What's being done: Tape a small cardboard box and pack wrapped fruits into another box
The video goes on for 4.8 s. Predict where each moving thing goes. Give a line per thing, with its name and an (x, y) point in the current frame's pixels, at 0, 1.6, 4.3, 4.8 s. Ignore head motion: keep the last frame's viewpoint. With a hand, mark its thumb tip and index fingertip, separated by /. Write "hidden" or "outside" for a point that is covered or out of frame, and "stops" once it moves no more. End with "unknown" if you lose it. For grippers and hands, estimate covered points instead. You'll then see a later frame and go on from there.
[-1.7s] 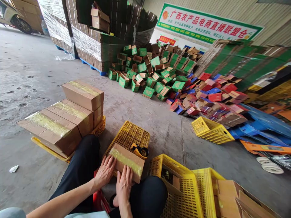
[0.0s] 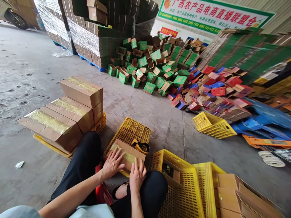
small taped cardboard box: (128, 156) (132, 158) hidden (65, 103)
left hand: (124, 165)/(124, 153) (120, 154)/(120, 143) unknown

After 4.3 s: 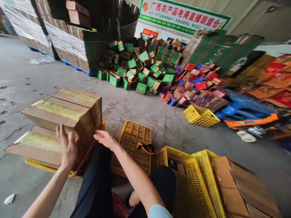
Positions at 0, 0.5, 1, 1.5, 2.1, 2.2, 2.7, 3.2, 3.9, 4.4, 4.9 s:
open cardboard box of fruit: (176, 167) (176, 167) (179, 171) (176, 172) (189, 175) (195, 171) (157, 165) (133, 166) (130, 165) (131, 162) (132, 163)
right hand: (93, 135)/(94, 129) (187, 171)/(185, 172) (185, 171)/(184, 173) (177, 173)/(179, 176) (196, 182)/(196, 184) (203, 181)/(203, 181) (164, 178)/(164, 173) (134, 180)/(133, 176) (139, 171)/(143, 156) unknown

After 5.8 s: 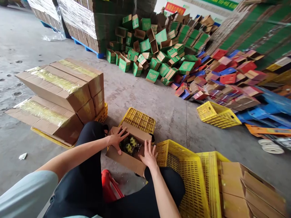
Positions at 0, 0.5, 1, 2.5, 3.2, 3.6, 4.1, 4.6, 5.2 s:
plastic-wrapped green fruit: (133, 142) (131, 148) (132, 147) (144, 146) (137, 158) (136, 149) (140, 151) (131, 143) (130, 149)
left hand: (122, 156)/(129, 133) (121, 156)/(128, 133) (128, 145)/(133, 140) (133, 142)/(132, 144) (127, 145)/(129, 142) (129, 140)/(131, 140) (122, 150)/(125, 147) (135, 133)/(133, 138) (122, 145)/(125, 143)
right hand: (140, 154)/(145, 140) (136, 150)/(137, 148) unknown

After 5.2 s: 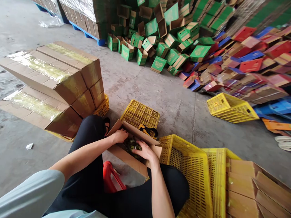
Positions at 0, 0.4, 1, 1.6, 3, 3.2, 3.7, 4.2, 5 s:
open cardboard box of fruit: (133, 148) (134, 149) (134, 149) (137, 142) (136, 145) (137, 142) stops
plastic-wrapped green fruit: (131, 144) (135, 150) (139, 145) (144, 141) (139, 145) (138, 143) (137, 142) (134, 137) (132, 135)
left hand: (123, 139)/(127, 137) (126, 147)/(134, 142) (128, 146)/(133, 139) (132, 128)/(131, 128) (130, 142)/(134, 136) (128, 140)/(131, 132) (131, 131)/(132, 132) (136, 130)/(134, 132) (133, 125)/(132, 126)
right hand: (136, 149)/(135, 142) (140, 149)/(136, 148) (145, 143)/(144, 145) (150, 137)/(148, 138) (147, 142)/(146, 144) (146, 151)/(143, 145) (140, 144)/(139, 138) (143, 145)/(140, 139) (151, 136)/(149, 141)

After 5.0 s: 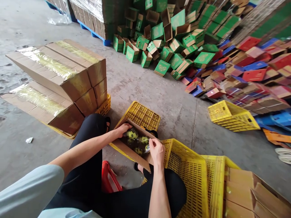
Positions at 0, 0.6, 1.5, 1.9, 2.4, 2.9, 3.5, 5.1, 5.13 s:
plastic-wrapped green fruit: (132, 136) (132, 140) (132, 138) (133, 139) (139, 139) (135, 140) (134, 137) (137, 139) (137, 139)
left hand: (133, 127)/(133, 127) (138, 130)/(137, 133) (135, 127)/(135, 127) (139, 127)/(137, 129) (139, 133)/(136, 135) (137, 133)/(136, 128) (129, 135)/(136, 132) (136, 127)/(133, 129) (136, 127)/(133, 129)
right hand: (151, 139)/(149, 143) (139, 139)/(139, 133) (138, 143)/(137, 134) (142, 136)/(140, 133) (145, 136)/(143, 138) (139, 136)/(135, 137) (135, 141)/(133, 141) (140, 139)/(136, 138) (141, 138)/(138, 138)

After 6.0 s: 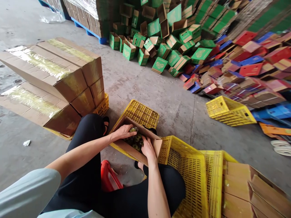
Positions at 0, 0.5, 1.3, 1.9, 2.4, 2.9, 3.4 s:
left hand: (137, 133)/(133, 130) (136, 144)/(138, 132) (138, 132)/(136, 131) (133, 130)/(137, 128) (140, 129)/(137, 132) stops
right hand: (145, 145)/(142, 136) (145, 136)/(144, 136) (140, 139)/(138, 134) (150, 136)/(147, 137) (147, 134)/(146, 134) (140, 138)/(139, 137) (144, 135)/(142, 138)

